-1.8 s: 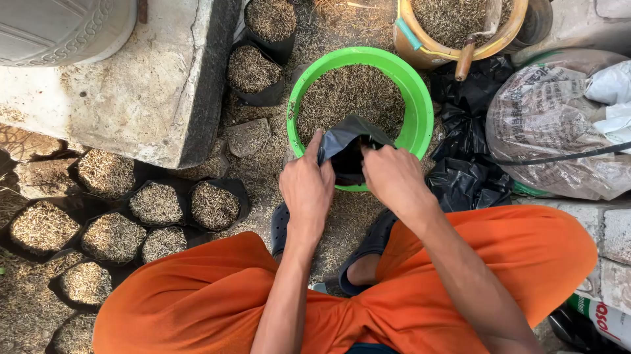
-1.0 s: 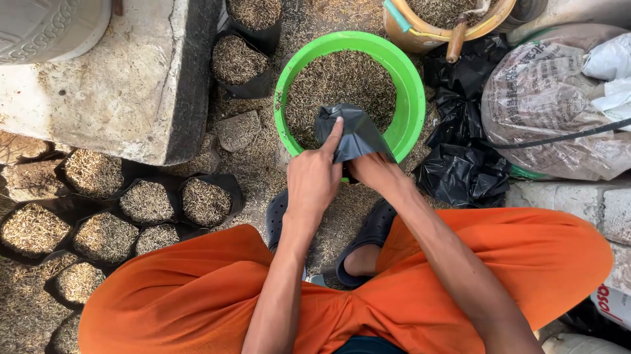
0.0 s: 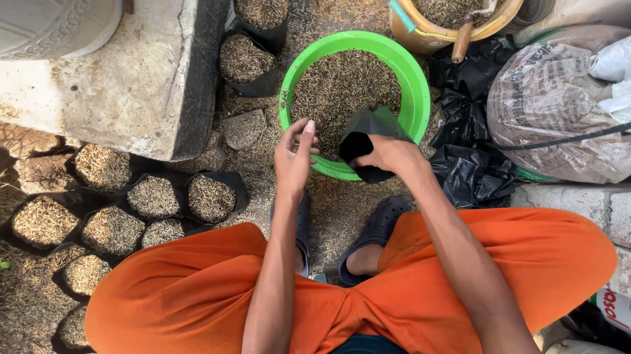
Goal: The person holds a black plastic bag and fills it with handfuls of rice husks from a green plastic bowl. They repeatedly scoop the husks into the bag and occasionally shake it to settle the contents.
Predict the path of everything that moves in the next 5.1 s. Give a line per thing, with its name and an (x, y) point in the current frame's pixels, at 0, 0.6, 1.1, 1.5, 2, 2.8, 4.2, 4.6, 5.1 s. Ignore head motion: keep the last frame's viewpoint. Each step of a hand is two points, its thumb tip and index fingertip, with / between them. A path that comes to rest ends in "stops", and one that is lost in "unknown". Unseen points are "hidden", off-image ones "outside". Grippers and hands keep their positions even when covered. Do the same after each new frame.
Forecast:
black plastic planting bag: (373, 140) (340, 101) (337, 88) (258, 141) (228, 150) (275, 128) (301, 109) (280, 128) (278, 146)
left hand: (310, 128)/(306, 118) (300, 114)/(327, 115) (299, 109)/(320, 103) (215, 172)/(244, 133) (204, 170)/(213, 138) (233, 149)/(245, 125) (250, 138)/(279, 110) (256, 146)/(266, 127) (261, 159)/(270, 140)
right hand: (356, 165)/(363, 143) (332, 136)/(328, 92) (340, 146)/(355, 125) (230, 126)/(242, 119) (293, 84)/(291, 73) (333, 114)/(327, 110) (279, 94)/(296, 95) (333, 33)/(329, 34) (327, 143)/(326, 98)

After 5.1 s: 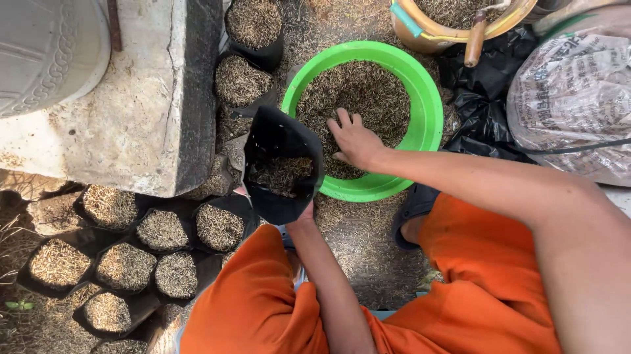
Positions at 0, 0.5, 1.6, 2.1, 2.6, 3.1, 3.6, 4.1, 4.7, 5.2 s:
black plastic planting bag: (282, 165) (285, 153) (274, 150) (280, 148) (298, 139) (321, 143) (258, 174) (258, 177) (281, 139) (311, 144)
left hand: (265, 181)/(273, 160) (240, 193)/(263, 154) (232, 190)/(256, 151) (231, 183)/(254, 146) (238, 177)/(262, 143) (267, 169)/(294, 137) (217, 197)/(235, 153) (223, 197)/(242, 148) (232, 188)/(253, 156) (257, 171)/(283, 139)
right hand: (334, 160)/(330, 111) (344, 142)/(331, 123) (331, 70)/(329, 69) (321, 157)/(317, 126) (370, 105)/(384, 72) (330, 179)/(316, 160) (341, 124)/(360, 104) (301, 151)/(322, 125) (353, 125)/(356, 103) (318, 176)/(297, 158)

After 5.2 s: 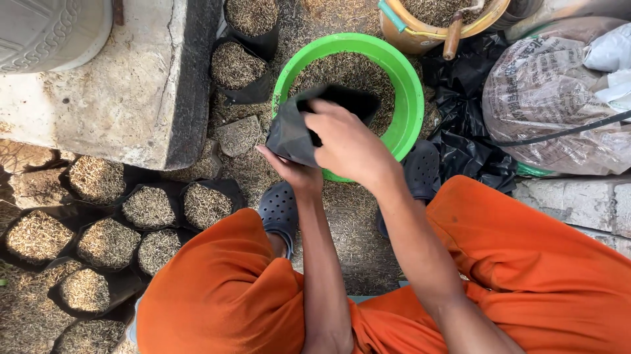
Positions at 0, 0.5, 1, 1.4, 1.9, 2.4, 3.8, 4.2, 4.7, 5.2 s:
black plastic planting bag: (308, 126) (256, 137) (261, 138) (293, 114) (329, 115) (265, 123) (259, 119) (257, 136) (275, 135) (299, 123)
left hand: (257, 149)/(282, 120) (233, 172)/(246, 138) (233, 176)/(244, 141) (238, 158)/(260, 123) (274, 144)/(301, 116) (245, 158)/(260, 126) (226, 159)/(255, 120) (222, 167)/(246, 130) (231, 173)/(245, 137) (248, 157)/(266, 131)
right hand: (316, 143)/(297, 125) (318, 136)/(321, 110) (323, 160)/(323, 142) (372, 94)/(372, 73) (354, 91)/(352, 72) (326, 148)/(338, 115) (359, 71)/(355, 64) (334, 153)/(348, 140) (326, 164)/(332, 142) (359, 104)/(365, 74)

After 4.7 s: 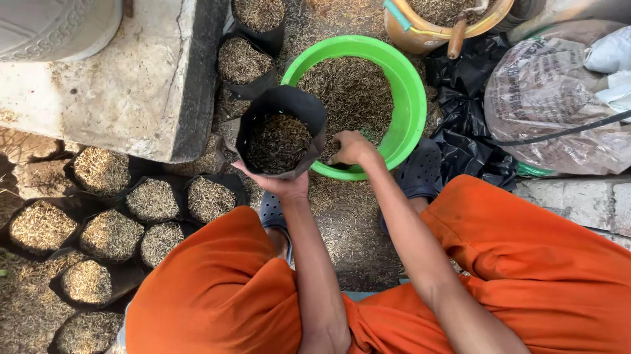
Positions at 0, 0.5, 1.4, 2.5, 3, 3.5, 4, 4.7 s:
black plastic planting bag: (281, 133) (304, 121) (324, 133) (294, 143) (301, 123) (306, 115) (266, 144) (267, 138)
left hand: (237, 169)/(251, 134) (253, 154)/(272, 128) (292, 139)/(316, 127) (260, 161)/(266, 136) (250, 150)/(267, 123) (264, 146)/(288, 116) (252, 169)/(264, 144) (253, 173)/(268, 148)
right hand: (330, 163)/(336, 142) (367, 102)/(373, 72) (337, 91)/(345, 84) (329, 153)/(330, 146) (369, 98)/(375, 74) (323, 104)/(318, 84) (319, 149)/(298, 133) (315, 159)/(330, 153)

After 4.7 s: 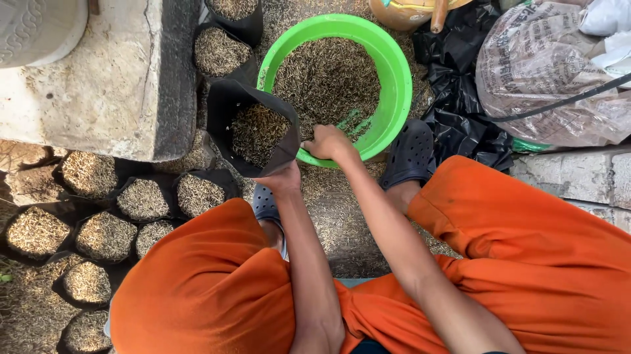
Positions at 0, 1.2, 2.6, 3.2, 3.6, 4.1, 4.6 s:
black plastic planting bag: (253, 129) (273, 112) (258, 129) (262, 126) (269, 123) (280, 122) (285, 123)
left hand: (242, 165)/(257, 138) (228, 147)/(245, 123) (242, 159)/(273, 135) (246, 160)/(266, 137) (244, 155)/(260, 130) (240, 145)/(262, 120) (244, 144)/(265, 119)
right hand: (304, 147)/(320, 140) (338, 99)/(339, 78) (360, 107)/(358, 103) (359, 113)/(359, 109) (334, 84)/(335, 63) (276, 111)/(266, 92) (284, 121)/(280, 100)

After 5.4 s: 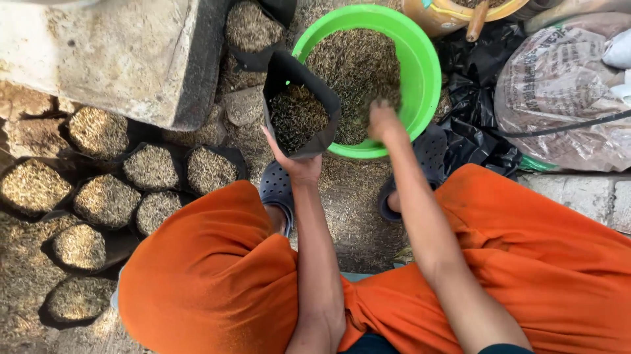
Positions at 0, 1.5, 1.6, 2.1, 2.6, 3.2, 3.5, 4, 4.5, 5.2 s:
black plastic planting bag: (300, 107) (305, 114) (311, 115) (319, 115) (295, 113) (285, 115) (290, 112) (304, 108) (318, 97) (303, 109)
left hand: (263, 132)/(282, 108) (264, 137)/(286, 109) (265, 137)/(286, 110) (272, 130)/(296, 109) (254, 135)/(271, 107) (251, 140)/(265, 113) (253, 137)/(268, 111) (258, 133)/(274, 112) (268, 117)/(294, 92) (259, 132)/(274, 111)
right hand: (376, 133)/(376, 111) (350, 136)/(348, 130) (360, 128)/(355, 115) (347, 104)/(332, 81) (376, 61)/(377, 56) (323, 130)/(325, 116) (328, 133)/(325, 126) (381, 86)/(379, 69) (327, 111)/(307, 93) (397, 106)/(390, 103)

